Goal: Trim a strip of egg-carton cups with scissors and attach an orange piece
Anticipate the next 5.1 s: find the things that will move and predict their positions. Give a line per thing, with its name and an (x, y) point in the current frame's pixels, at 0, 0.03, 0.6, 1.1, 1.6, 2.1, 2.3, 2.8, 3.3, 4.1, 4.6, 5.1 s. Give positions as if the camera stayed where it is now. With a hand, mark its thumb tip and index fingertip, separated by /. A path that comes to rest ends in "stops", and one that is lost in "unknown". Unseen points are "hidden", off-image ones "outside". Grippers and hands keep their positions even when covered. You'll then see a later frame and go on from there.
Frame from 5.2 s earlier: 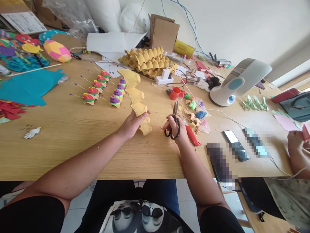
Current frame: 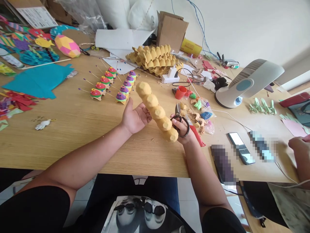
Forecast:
yellow egg-carton strip: (158, 113) (156, 113) (161, 113) (153, 108) (145, 101) (144, 100) (144, 101) (143, 100) (154, 113) (155, 115) (154, 113) (153, 112)
black-handled scissors: (179, 118) (179, 118) (181, 121) (183, 118) (174, 121) (167, 121) (166, 121) (171, 116) (176, 114) (175, 116) (175, 117) (169, 119)
left hand: (135, 95)/(149, 99) (134, 95)/(149, 98) (141, 98)/(152, 106) (148, 102)/(144, 101) (147, 103)/(138, 102) (146, 103)/(137, 100) (145, 102)/(137, 100) (151, 108)/(142, 106) (153, 116)/(152, 111) (155, 110)/(152, 107) (152, 108)/(149, 106) (155, 112)/(148, 104)
right hand: (173, 120)/(172, 117) (173, 120)/(172, 117) (175, 116)/(173, 120) (176, 113)/(178, 114) (167, 121)/(173, 113) (167, 124)/(168, 119) (167, 125)/(167, 120) (169, 121)/(172, 113) (175, 117)/(176, 111) (170, 116)/(172, 112) (169, 117)/(171, 113) (163, 122)/(166, 115)

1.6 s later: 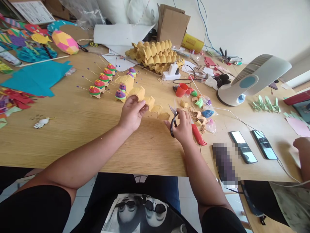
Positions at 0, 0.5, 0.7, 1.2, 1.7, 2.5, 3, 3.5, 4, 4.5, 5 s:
yellow egg-carton strip: (144, 99) (143, 98) (143, 98) (142, 98) (153, 111) (155, 113) (153, 111) (153, 110) (150, 108) stops
black-handled scissors: (174, 119) (167, 120) (166, 120) (172, 114) (177, 112) (175, 114) (175, 115) (169, 117) (162, 123) (164, 120) (170, 116)
left hand: (146, 101)/(137, 100) (146, 100)/(137, 98) (144, 100)/(136, 98) (151, 105)/(141, 104) (153, 114)/(152, 110) (154, 108)/(152, 105) (151, 106)/(149, 104) (154, 110)/(148, 102) (157, 111)/(147, 102) (157, 112)/(146, 102) (153, 109)/(144, 98)
right hand: (167, 119)/(173, 111) (167, 123)/(168, 117) (167, 123)/(167, 119) (169, 119)/(172, 111) (175, 116)/(177, 109) (170, 115)/(173, 110) (169, 115)/(172, 111) (163, 120)/(166, 114) (155, 128)/(159, 119) (157, 126)/(160, 118) (163, 118)/(167, 113)

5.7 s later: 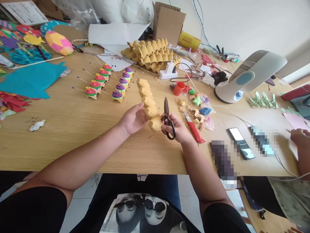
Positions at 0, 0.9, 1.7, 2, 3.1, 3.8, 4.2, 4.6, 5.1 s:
yellow egg-carton strip: (149, 105) (132, 98) (130, 99) (130, 101) (130, 102) (128, 95) (127, 90) stops
black-handled scissors: (168, 118) hidden (171, 117) (171, 117) (172, 117) (169, 119) (167, 121) (165, 124) (162, 127)
left hand: (145, 103)/(150, 101) (145, 108)/(144, 93) (147, 111)/(143, 94) (149, 113)/(145, 96) (148, 113)/(144, 97) (140, 105)/(139, 88) (135, 100)/(135, 87) (129, 96)/(130, 87) (125, 93)/(128, 86)

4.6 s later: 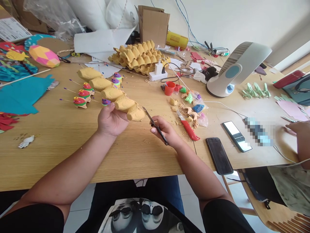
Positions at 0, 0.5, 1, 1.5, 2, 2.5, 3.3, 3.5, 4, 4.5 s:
yellow egg-carton strip: (112, 94) (114, 94) (115, 94) (116, 95) (117, 95) (130, 101) (165, 89) (168, 89) (170, 88) (174, 85)
black-handled scissors: (155, 126) (153, 129) (151, 131) (151, 131) (156, 122) (165, 117) (177, 114) (180, 113) (181, 112) (185, 114)
left hand: (115, 102)/(116, 92) (110, 99)/(114, 92) (111, 97)/(117, 94) (112, 98)/(117, 94) (114, 99)/(115, 92) (132, 107)/(133, 104) (155, 126)/(158, 115) (148, 122)/(145, 110) (150, 122)/(147, 109) (168, 121)/(171, 111)
right hand: (150, 129)/(152, 126) (147, 136)/(148, 130) (145, 139)/(148, 132) (144, 139)/(148, 132) (148, 125)/(153, 123) (158, 116)/(157, 115) (170, 112)/(173, 107) (173, 110)/(178, 107) (175, 109)/(179, 106) (178, 108)/(183, 107)

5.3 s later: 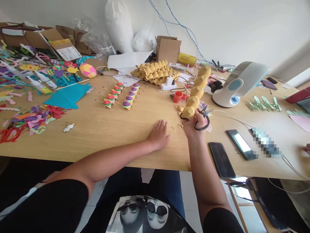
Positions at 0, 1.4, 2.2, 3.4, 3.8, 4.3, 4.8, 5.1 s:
yellow egg-carton strip: (197, 93) (216, 131) (185, 119) (151, 124) stops
black-handled scissors: (201, 117) (225, 158) (196, 138) (172, 128) (169, 126) (173, 126) stops
left hand: (172, 135)/(167, 123) (181, 138)/(175, 125) (178, 116)/(177, 110) (151, 121)/(153, 115) (153, 121)/(155, 117) stops
right hand: (194, 111)/(200, 110) (219, 152)/(226, 148) (188, 134)/(192, 131) (170, 129)/(174, 127) (169, 127)/(174, 125) (128, 138)/(134, 124) (156, 125)/(161, 116) (177, 131)/(179, 128)

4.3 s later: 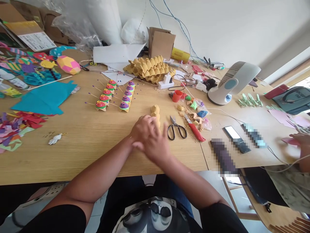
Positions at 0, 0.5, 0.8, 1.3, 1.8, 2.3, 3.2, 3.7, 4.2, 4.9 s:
black-handled scissors: (176, 127) (176, 127) (176, 127) (175, 126) (188, 126) stops
small bag of pink clay: (207, 124) (207, 124) (207, 124) (207, 124) (207, 124) (207, 124) (213, 122) (200, 117) (178, 119) (171, 122)
right hand: (134, 145)/(138, 129) (161, 128)/(164, 118) (182, 132)/(182, 129) (177, 132)/(175, 126) (193, 133)/(193, 128) (193, 133)/(192, 127) (217, 123)/(215, 123) (204, 117)/(201, 118) (181, 118)/(180, 119) (174, 120)/(173, 122)

